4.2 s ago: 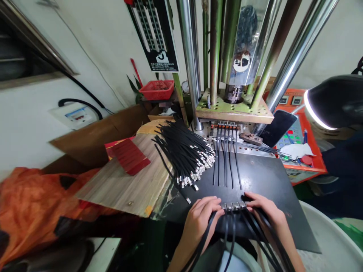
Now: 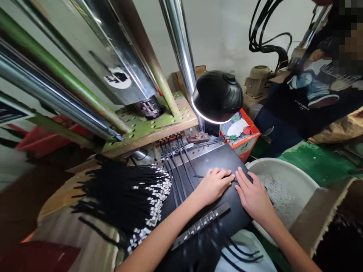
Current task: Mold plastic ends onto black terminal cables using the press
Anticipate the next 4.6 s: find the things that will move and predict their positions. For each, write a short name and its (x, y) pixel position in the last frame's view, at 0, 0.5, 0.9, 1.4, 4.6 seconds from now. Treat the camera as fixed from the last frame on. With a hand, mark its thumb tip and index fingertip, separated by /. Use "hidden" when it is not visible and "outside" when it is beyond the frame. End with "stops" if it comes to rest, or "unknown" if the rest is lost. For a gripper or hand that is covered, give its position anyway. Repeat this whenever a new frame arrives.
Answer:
single black terminal cable: (234, 180) (238, 181) (215, 171) (221, 186) hidden
left hand: (232, 185)/(236, 178) (211, 181)/(214, 185) (199, 183)/(207, 185) (200, 196)/(205, 198) (155, 185)/(158, 190)
right hand: (238, 185)/(235, 173) (264, 182)/(258, 179) (284, 181)/(280, 177) (235, 172)/(234, 174) unknown

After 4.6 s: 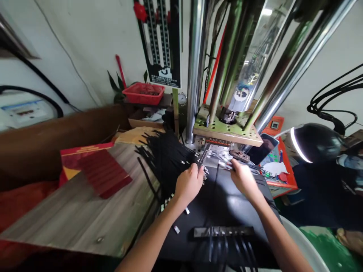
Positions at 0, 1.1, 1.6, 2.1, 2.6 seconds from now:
slotted metal jig bar: (203, 155) (199, 155) (217, 184) (232, 196) (233, 197)
bunch of black terminal cables: hidden (227, 162) (236, 164) (233, 161) (231, 160)
left hand: (201, 169)/(200, 175) (196, 164)/(195, 175) (215, 184)/(211, 186) (217, 197)/(215, 196) (216, 198)/(214, 197)

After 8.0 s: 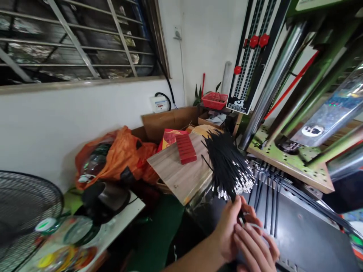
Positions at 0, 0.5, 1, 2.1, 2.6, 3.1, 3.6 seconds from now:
slotted metal jig bar: hidden (275, 258) (275, 258) (272, 253) (271, 250) (272, 252) (277, 258)
bunch of black terminal cables: (240, 215) (267, 240) outside outside outside outside outside
left hand: (241, 195)/(245, 205) outside outside (231, 205)/(225, 208) (266, 263)/(273, 271) (263, 244)/(265, 252) (263, 247)/(264, 255)
right hand: (240, 261)/(233, 237) (263, 258)/(253, 250) outside (284, 259)/(277, 260) (291, 265)/(287, 266) (291, 266)/(284, 264) outside/(295, 267)

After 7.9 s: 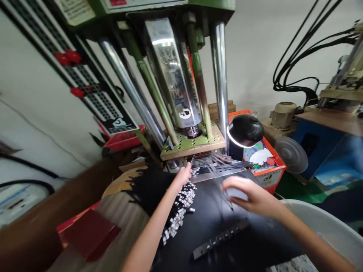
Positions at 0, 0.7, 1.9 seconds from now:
slotted metal jig bar: (191, 161) (177, 174) (221, 207)
bunch of black terminal cables: (218, 181) (207, 183) (223, 168)
left hand: (193, 164)/(190, 171) (174, 185)/(173, 194) (203, 218)/(206, 216)
right hand: (227, 197)/(221, 188) (216, 176)/(205, 172) (233, 200)/(228, 204)

